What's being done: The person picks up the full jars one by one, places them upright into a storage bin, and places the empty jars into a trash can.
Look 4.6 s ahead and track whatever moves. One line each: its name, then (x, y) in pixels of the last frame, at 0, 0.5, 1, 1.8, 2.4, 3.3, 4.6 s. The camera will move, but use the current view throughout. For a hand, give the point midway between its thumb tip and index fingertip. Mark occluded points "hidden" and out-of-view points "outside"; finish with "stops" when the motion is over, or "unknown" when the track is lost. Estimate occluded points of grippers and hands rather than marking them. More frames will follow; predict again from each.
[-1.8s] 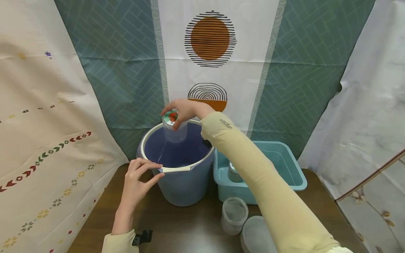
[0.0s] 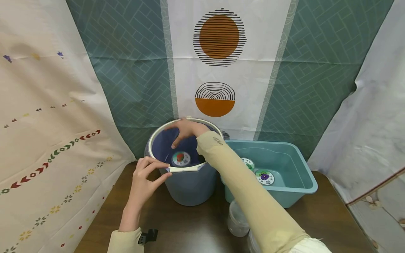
tall clear plastic jar: (237, 220) (237, 220) (237, 220) (237, 220) (237, 220) (239, 220) (226, 205)
right hand: (166, 139) (168, 132) (175, 127) (209, 168) (222, 196) (233, 216) (220, 196)

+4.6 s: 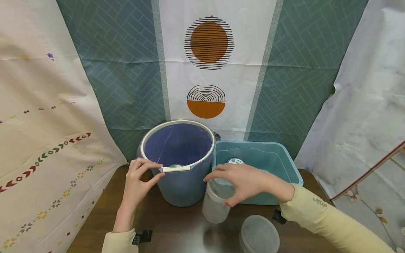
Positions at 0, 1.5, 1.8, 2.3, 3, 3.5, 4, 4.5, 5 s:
tall clear plastic jar: (218, 200) (185, 130) (180, 131) (179, 147) (178, 152) hidden hidden hidden hidden
right hand: (212, 193) (175, 121) (171, 123) (169, 140) (169, 150) (167, 145) (172, 143) (180, 138) (205, 146)

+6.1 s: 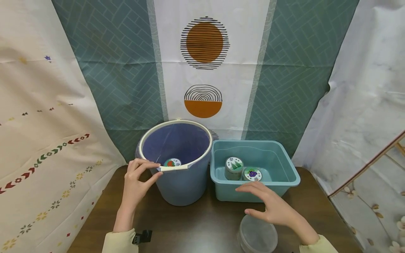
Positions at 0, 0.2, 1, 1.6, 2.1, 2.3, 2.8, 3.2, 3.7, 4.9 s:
wide clear lidded plastic container: (258, 234) (258, 234) (258, 234) (258, 234) (255, 234) (255, 234) (254, 230) (249, 214) (233, 191) (192, 135)
right hand: (239, 201) (239, 206) (244, 229) (247, 239) (247, 240) (247, 240) (246, 235) (242, 219) (226, 194) (180, 134)

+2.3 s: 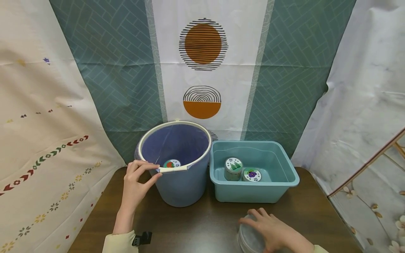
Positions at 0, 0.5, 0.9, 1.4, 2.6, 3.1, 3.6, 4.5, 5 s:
wide clear lidded plastic container: (255, 235) (254, 231) (248, 215) (232, 192) (191, 135) (183, 130) (184, 132) (187, 135) (186, 159)
right hand: (247, 240) (246, 235) (242, 220) (225, 195) (179, 135) (171, 128) (172, 130) (177, 131) unknown

